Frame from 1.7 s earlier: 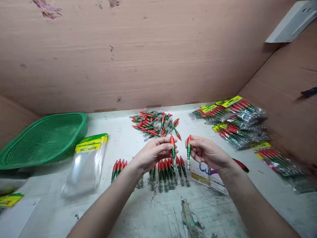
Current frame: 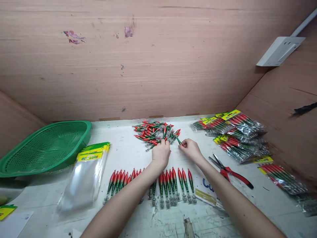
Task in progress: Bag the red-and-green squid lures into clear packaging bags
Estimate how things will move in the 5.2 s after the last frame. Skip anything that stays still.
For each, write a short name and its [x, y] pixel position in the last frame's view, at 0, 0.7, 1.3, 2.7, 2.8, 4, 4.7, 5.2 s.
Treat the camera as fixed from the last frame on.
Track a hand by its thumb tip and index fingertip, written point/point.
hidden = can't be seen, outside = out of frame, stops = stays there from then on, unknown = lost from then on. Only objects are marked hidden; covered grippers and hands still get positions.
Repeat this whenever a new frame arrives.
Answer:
red-and-green squid lure: [179, 141] [195, 146] [194, 146] [191, 154] [191, 158] hidden hidden hidden
red-and-green squid lure: hidden hidden [136, 124] [127, 132] [128, 132] [150, 153] [153, 157] [155, 164]
red-and-green squid lure: hidden hidden hidden [129, 147] [137, 145] [170, 169] [195, 156] [187, 162]
left hand: [169, 150]/[167, 146] [158, 135]/[156, 136] [134, 123]/[133, 123] [127, 129]/[127, 127] [129, 129]/[128, 127] [146, 146]/[148, 137] [151, 152]/[152, 143] [156, 155]/[154, 151]
right hand: [177, 144]/[179, 142] [193, 151]/[195, 153] [194, 150]/[195, 152] [192, 151]/[189, 144] [188, 151]/[185, 150] [170, 181]/[172, 190] [196, 158]/[197, 160] [193, 158]/[182, 158]

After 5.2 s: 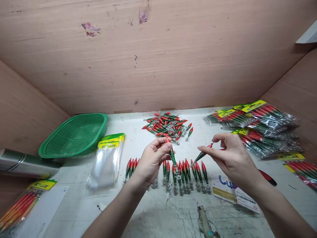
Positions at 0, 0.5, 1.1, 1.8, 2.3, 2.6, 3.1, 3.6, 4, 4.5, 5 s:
red-and-green squid lure: hidden hidden hidden hidden hidden hidden [199, 153] [202, 155] [202, 147] [202, 150] [202, 150]
red-and-green squid lure: [171, 153] [179, 166] [178, 168] [164, 160] [142, 148] [144, 147] stops
red-and-green squid lure: [203, 153] [191, 165] [189, 168] [188, 170] [182, 170] [171, 176] [133, 139] [137, 144] stops
red-and-green squid lure: hidden hidden hidden hidden hidden hidden hidden hidden [190, 132] [191, 133] [200, 130]
left hand: [173, 145]/[170, 141] [185, 156]/[178, 155] [185, 157]/[178, 157] [169, 146]/[164, 146] [146, 141]/[144, 141] [180, 172]/[181, 166] [142, 138]/[137, 139] [141, 141]/[137, 144] [168, 134]/[169, 134] [167, 137]/[169, 139] [165, 125]/[164, 126]
right hand: [211, 150]/[198, 149] [196, 157]/[183, 159] [191, 160]/[182, 163] [190, 162]/[182, 165] [188, 160]/[179, 164] [178, 161]/[171, 166] [192, 145]/[185, 145] [197, 144]/[189, 141] [196, 134]/[197, 135] [188, 133]/[188, 131] [201, 129]/[198, 130]

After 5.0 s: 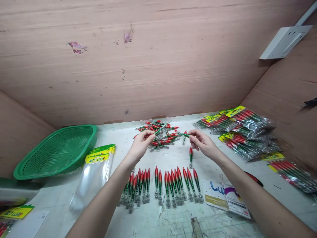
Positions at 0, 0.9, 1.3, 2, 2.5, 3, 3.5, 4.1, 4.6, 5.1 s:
red-and-green squid lure: [155, 134] [159, 147] [155, 146] [141, 159] [143, 155] stops
red-and-green squid lure: [188, 136] [195, 143] [193, 145] [186, 156] stops
red-and-green squid lure: hidden hidden hidden hidden hidden [138, 127] [131, 116] [154, 129] [160, 137] [162, 141]
red-and-green squid lure: hidden hidden hidden hidden [179, 133] [184, 130] [189, 123] [184, 123] [178, 135] [179, 139]
left hand: [154, 134]/[154, 134] [158, 144]/[154, 138] [152, 140]/[149, 139] [144, 150]/[142, 147] [152, 139]/[150, 139] [140, 125]/[140, 124] [130, 112]/[131, 112] [155, 127]/[153, 120] [161, 133]/[161, 122] [164, 138]/[164, 129]
right hand: [190, 135]/[187, 136] [196, 142]/[190, 135] [195, 143]/[189, 139] [183, 145]/[185, 144] [180, 133]/[182, 132] [181, 127]/[183, 126] [187, 121]/[188, 120] [185, 116]/[187, 119] [183, 129]/[178, 128] [177, 132]/[176, 133]

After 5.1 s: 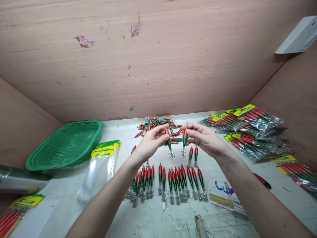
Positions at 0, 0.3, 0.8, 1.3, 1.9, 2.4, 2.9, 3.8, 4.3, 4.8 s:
red-and-green squid lure: [195, 135] [195, 135] [196, 135] [203, 132] [208, 120] [208, 124] [206, 148] [209, 153] [218, 158] [201, 171]
red-and-green squid lure: [168, 139] [174, 153] [181, 154] stops
red-and-green squid lure: [185, 137] [184, 152] [187, 153] stops
red-and-green squid lure: hidden hidden [174, 139] [175, 140] [175, 140] [177, 139] [159, 144] [179, 152] [177, 153] [174, 154]
left hand: [169, 136]/[169, 126] [176, 150]/[175, 143] [172, 137]/[172, 137] [185, 134]/[183, 130] [176, 142]/[183, 137] [175, 144]/[176, 139] [164, 138]/[161, 137] [183, 151]/[183, 150] [194, 156]/[196, 146] [184, 167]/[190, 167]
right hand: [183, 130]/[181, 131] [180, 143]/[182, 142] [194, 132]/[196, 131] [198, 128]/[198, 130] [206, 120]/[206, 118] [206, 123]/[205, 120] [201, 145]/[205, 141] [205, 152]/[203, 145] [212, 157]/[209, 147] [225, 165]/[220, 166]

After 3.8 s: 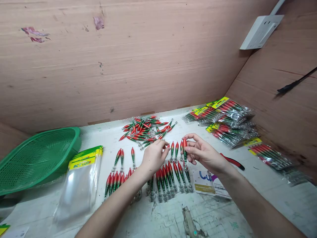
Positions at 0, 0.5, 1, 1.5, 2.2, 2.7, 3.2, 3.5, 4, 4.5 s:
red-and-green squid lure: [185, 149] [187, 155] [171, 169] [161, 186] [156, 179] [156, 180] [156, 181] [155, 181] [140, 156] [153, 154]
red-and-black pliers: [229, 160] [229, 160] [229, 160] [222, 158] [183, 198] [181, 199] [179, 201] [179, 204] [233, 164] [247, 165]
left hand: [167, 148]/[168, 147] [176, 153]/[177, 142] [165, 165]/[172, 165] [162, 175]/[172, 178] [162, 180]/[168, 183] [161, 180]/[172, 185] [163, 181]/[173, 186] [163, 179]/[172, 184] [143, 155]/[148, 153] [157, 153]/[157, 156]
right hand: [185, 147]/[185, 141] [189, 152]/[188, 142] [204, 157]/[201, 158] [221, 158]/[222, 161] [183, 203]/[183, 207] [182, 204]/[181, 208] [180, 205]/[182, 212] [177, 205]/[179, 215] [231, 164]/[234, 166] [205, 144]/[210, 147]

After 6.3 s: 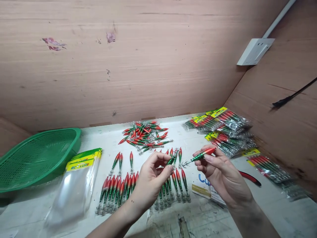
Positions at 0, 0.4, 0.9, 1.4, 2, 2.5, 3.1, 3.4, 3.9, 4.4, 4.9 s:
red-and-green squid lure: [169, 162] [154, 160] [137, 163] [142, 159] [141, 163] stops
red-and-green squid lure: [204, 154] [200, 156] [188, 154] [188, 159] [191, 157] [188, 157] [184, 157] stops
red-and-green squid lure: hidden hidden hidden hidden hidden hidden hidden hidden [124, 120] [134, 130] [135, 134]
red-and-green squid lure: hidden hidden hidden hidden hidden [157, 144] [157, 137] [157, 129] [158, 118] [156, 121] [153, 125]
left hand: [174, 167]/[170, 161] [157, 160]/[151, 152] [138, 157]/[138, 146] [143, 157]/[141, 146] [129, 153]/[131, 152] [140, 148]/[143, 147] [150, 147]/[147, 146] [151, 144]/[148, 144] [123, 120]/[122, 122] [136, 133]/[137, 130] [137, 138]/[138, 133]
right hand: [205, 155]/[205, 152] [203, 155]/[202, 152] [189, 153]/[187, 144] [193, 160]/[187, 147] [191, 154]/[193, 148] [162, 146]/[162, 148] [157, 139]/[158, 137] [153, 131]/[155, 128] [157, 117]/[158, 118] unknown

